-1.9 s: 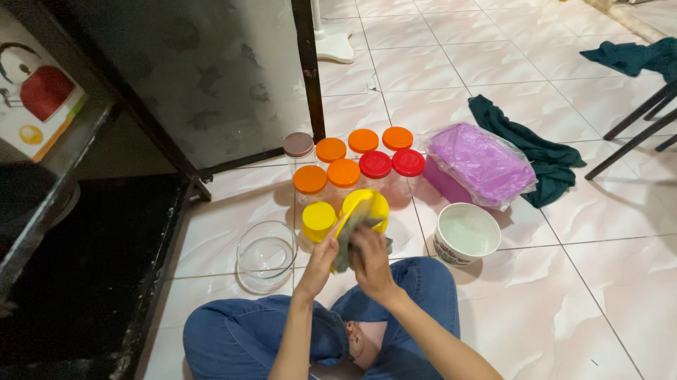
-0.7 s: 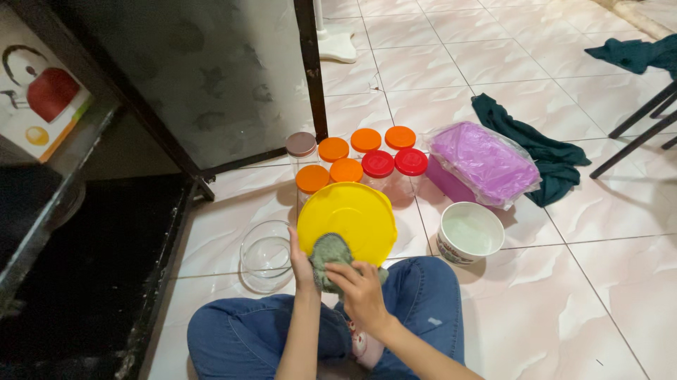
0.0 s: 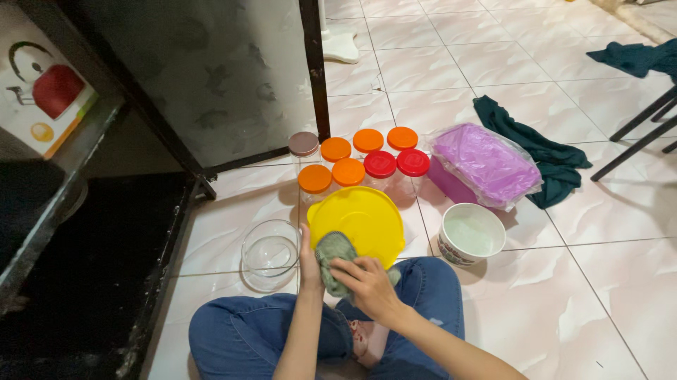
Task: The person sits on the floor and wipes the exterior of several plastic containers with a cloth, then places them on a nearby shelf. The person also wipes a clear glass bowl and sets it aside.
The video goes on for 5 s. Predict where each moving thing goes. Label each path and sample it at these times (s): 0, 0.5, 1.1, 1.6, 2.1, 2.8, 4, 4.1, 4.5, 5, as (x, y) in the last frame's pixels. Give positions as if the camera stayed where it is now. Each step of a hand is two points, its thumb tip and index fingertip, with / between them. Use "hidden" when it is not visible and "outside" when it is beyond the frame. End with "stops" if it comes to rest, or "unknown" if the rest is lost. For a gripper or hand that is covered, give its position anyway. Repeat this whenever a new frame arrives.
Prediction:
large round yellow plastic lid: (355, 231) (344, 237) (344, 238) (353, 247) (346, 244) (350, 244) (330, 237) (333, 238) (342, 252) (339, 243)
grey-green cloth: (340, 262) (353, 233) (344, 218) (350, 221) (317, 250) (322, 233) (358, 250) (360, 244) (357, 213) (368, 220)
left hand: (301, 228)/(327, 219) (298, 238)/(318, 224) (297, 239)/(317, 225) (303, 247)/(316, 228) (287, 251)/(305, 236) (302, 248)/(309, 231) (295, 262)/(316, 253) (302, 261)/(320, 255) (313, 258)/(332, 251) (309, 254)/(330, 248)
right hand: (352, 286)/(333, 270) (341, 272)/(336, 257) (334, 254)/(332, 221) (339, 250)/(333, 220) (324, 280)/(307, 262) (321, 261)/(307, 238) (361, 266)/(359, 243) (363, 258)/(362, 237) (355, 231)/(348, 210) (370, 229)/(367, 210)

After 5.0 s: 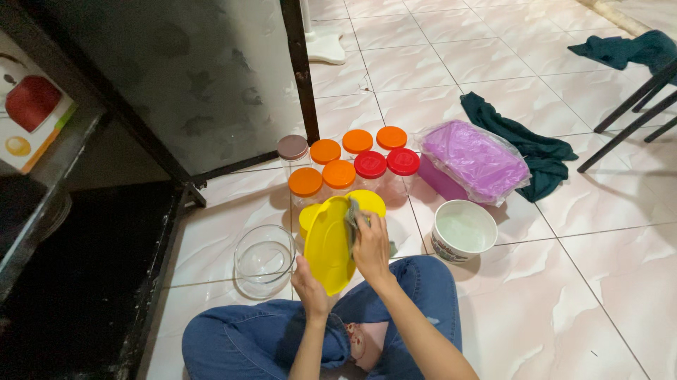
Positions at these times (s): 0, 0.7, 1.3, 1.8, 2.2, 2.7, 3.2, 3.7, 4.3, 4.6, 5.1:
large round yellow plastic lid: (330, 247) (344, 258) (345, 253) (342, 263) (321, 241) (315, 236) (347, 247) (347, 252) (352, 263) (358, 276) (364, 285)
grey-green cloth: (358, 223) (325, 245) (352, 225) (345, 230) (360, 266) (372, 263) (384, 237) (372, 244) (377, 223) (368, 225) (363, 238)
left hand: (300, 260)/(321, 252) (279, 252)/(309, 234) (295, 243)/(315, 231) (297, 251)/(317, 242) (270, 249)/(291, 240) (265, 267)/(288, 255) (313, 275)/(324, 259) (321, 267)/(329, 254) (320, 258)/(330, 268) (324, 251)/(330, 269) (327, 253)/(337, 272)
right hand: (360, 232)/(356, 212) (328, 270)/(312, 254) (343, 251)/(328, 227) (345, 248)/(337, 225) (362, 290)/(349, 270) (373, 265)/(375, 252) (377, 237)/(379, 232) (371, 236)/(376, 232) (378, 225)/(381, 218) (376, 231)/(376, 223) (369, 236)/(359, 226)

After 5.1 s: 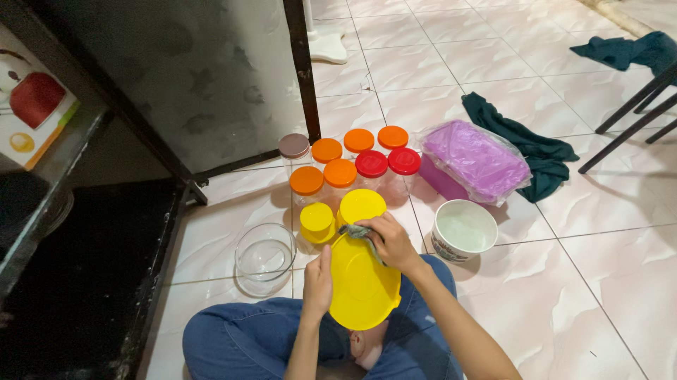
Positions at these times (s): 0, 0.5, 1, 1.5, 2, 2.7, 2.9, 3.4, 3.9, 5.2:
large round yellow plastic lid: (363, 281) (363, 293) (359, 306) (352, 276) (350, 285) (354, 283) (351, 272) (340, 259) (338, 263) (327, 257)
grey-green cloth: (362, 234) (363, 243) (364, 252) (363, 235) (365, 241) (350, 238) (345, 252) (343, 255) (324, 256) (354, 241)
left hand: (326, 249)/(336, 268) (333, 255)/(343, 269) (335, 246)/(348, 255) (316, 251)/(322, 238) (310, 247)/(325, 241) (294, 239)/(331, 233) (286, 242)/(326, 230) (289, 240)/(307, 229) (283, 244)/(301, 236) (277, 249)/(290, 234)
right hand: (368, 232)/(358, 222) (360, 236)/(368, 236) (356, 260)/(349, 251) (363, 233)/(364, 227) (363, 241)/(363, 232) (340, 257)/(333, 247) (334, 273)/(328, 258) (345, 284)/(332, 263) (318, 280)/(306, 261) (364, 260)/(354, 235)

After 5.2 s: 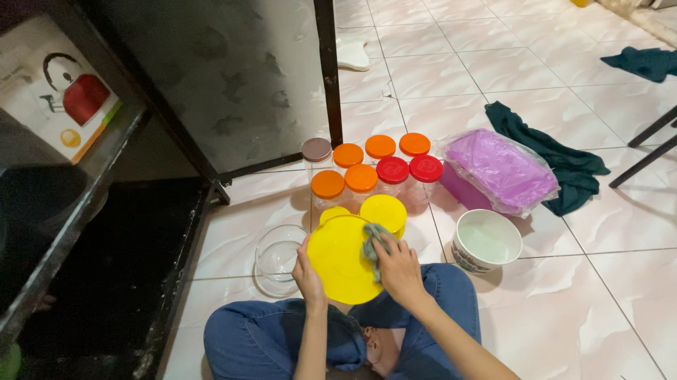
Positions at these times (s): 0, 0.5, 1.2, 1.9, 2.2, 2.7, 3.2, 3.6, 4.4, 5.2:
large round yellow plastic lid: (347, 260) (343, 241) (355, 241) (353, 249) (381, 271) (380, 272) (362, 264) (350, 258) stops
grey-green cloth: (374, 245) (367, 266) (332, 256) (365, 267) (371, 271) (369, 261) (382, 263) (345, 278) (375, 250) (383, 247)
left hand: (298, 248)/(311, 235) (288, 246)/(306, 226) (312, 266)/(323, 246) (306, 258)/(326, 247) (359, 269)/(359, 269) (362, 272)/(359, 271) (352, 273)/(353, 273) (299, 260)/(321, 255) (301, 263)/(318, 254) (300, 272)/(315, 263)
right hand: (384, 265)/(375, 239) (384, 264)/(381, 248) (323, 288)/(320, 250) (364, 282)/(357, 251) (361, 256)/(357, 238) (369, 267)/(362, 250) (396, 233)/(392, 222) (340, 297)/(329, 269) (371, 271)/(365, 246) (386, 271)/(383, 242)

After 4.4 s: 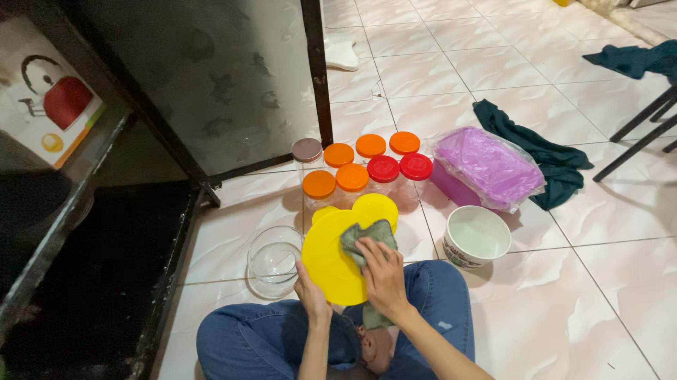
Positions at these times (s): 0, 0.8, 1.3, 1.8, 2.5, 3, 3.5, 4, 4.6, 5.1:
large round yellow plastic lid: (345, 258) (341, 258) (332, 250) (344, 279) (334, 250) (342, 260) (346, 262) (358, 270) (349, 265) (355, 262)
grey-green cloth: (369, 248) (378, 245) (370, 263) (371, 233) (378, 233) (370, 260) (361, 262) (355, 261) (401, 217) (351, 252)
left hand: (297, 264)/(314, 254) (295, 273)/(310, 263) (288, 277)/(303, 262) (314, 256)/(312, 239) (301, 264)/(290, 251) (309, 270)/(299, 259) (309, 265)/(302, 254) (298, 269)/(314, 251) (302, 260)/(308, 250) (314, 258)/(317, 246)
right hand: (367, 270)/(360, 244) (381, 268)/(377, 240) (370, 258)/(379, 243) (374, 237)/(372, 232) (379, 234)/(374, 227) (352, 276)/(357, 258) (353, 302)/(348, 279) (322, 293)/(316, 267) (403, 226)/(417, 209) (336, 289)/(329, 259)

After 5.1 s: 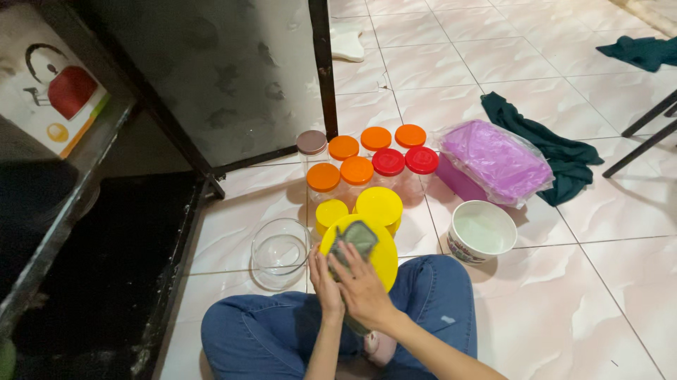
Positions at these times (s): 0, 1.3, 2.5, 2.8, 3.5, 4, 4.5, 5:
large round yellow plastic lid: (358, 260) (340, 257) (351, 261) (345, 237) (338, 242) (342, 235) (341, 238) (355, 256)
grey-green cloth: (353, 249) (349, 273) (379, 240) (372, 270) (365, 274) (369, 264) (347, 250) (332, 234)
left hand: (317, 255)/(319, 243) (292, 263)/(299, 249) (328, 257)/(328, 246) (316, 256)/(306, 245) (304, 252)/(307, 251) (313, 253)/(312, 247) (304, 248)/(328, 237) (300, 259)/(323, 243)
right hand: (338, 286)/(331, 256) (343, 312)/(333, 287) (382, 230)/(387, 217) (380, 250)/(385, 244) (375, 255)/(375, 247) (376, 249)/(381, 241) (333, 279)/(333, 254) (322, 252)/(319, 231)

